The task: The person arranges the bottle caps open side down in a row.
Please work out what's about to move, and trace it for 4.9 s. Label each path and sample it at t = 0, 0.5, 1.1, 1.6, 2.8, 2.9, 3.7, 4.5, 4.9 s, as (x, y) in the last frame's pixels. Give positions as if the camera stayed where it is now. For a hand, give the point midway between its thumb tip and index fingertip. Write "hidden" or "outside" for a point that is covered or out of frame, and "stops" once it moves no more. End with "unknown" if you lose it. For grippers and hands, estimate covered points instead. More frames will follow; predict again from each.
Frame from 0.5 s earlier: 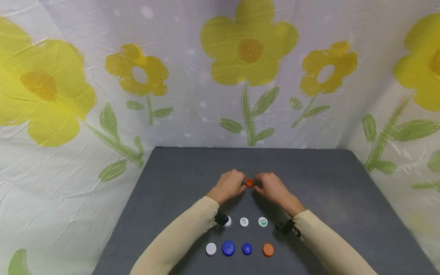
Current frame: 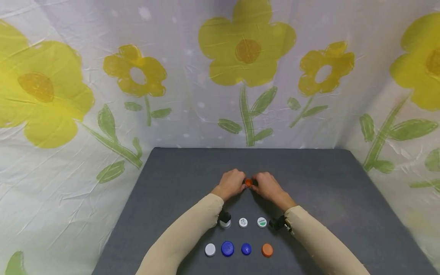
orange bottle cap: (248, 183) (249, 184) (247, 187) (248, 192) (249, 210) (249, 210) (248, 206) (256, 204) (268, 206)
left hand: (240, 184) (241, 184) (241, 186) (242, 192) (243, 211) (243, 211) (241, 206) (247, 205) (261, 206)
right hand: (247, 184) (247, 185) (246, 186) (245, 192) (244, 210) (244, 210) (248, 206) (253, 205) (264, 207)

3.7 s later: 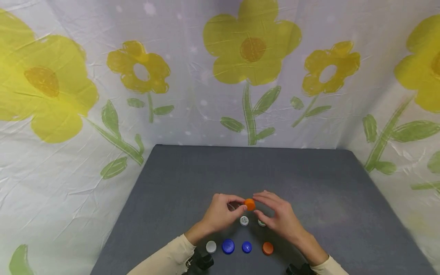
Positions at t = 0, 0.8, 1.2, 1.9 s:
orange bottle cap: (250, 205) (257, 203) (270, 205) (281, 218)
left hand: (243, 205) (249, 204) (263, 205) (270, 218)
right hand: (250, 205) (254, 204) (266, 206) (279, 219)

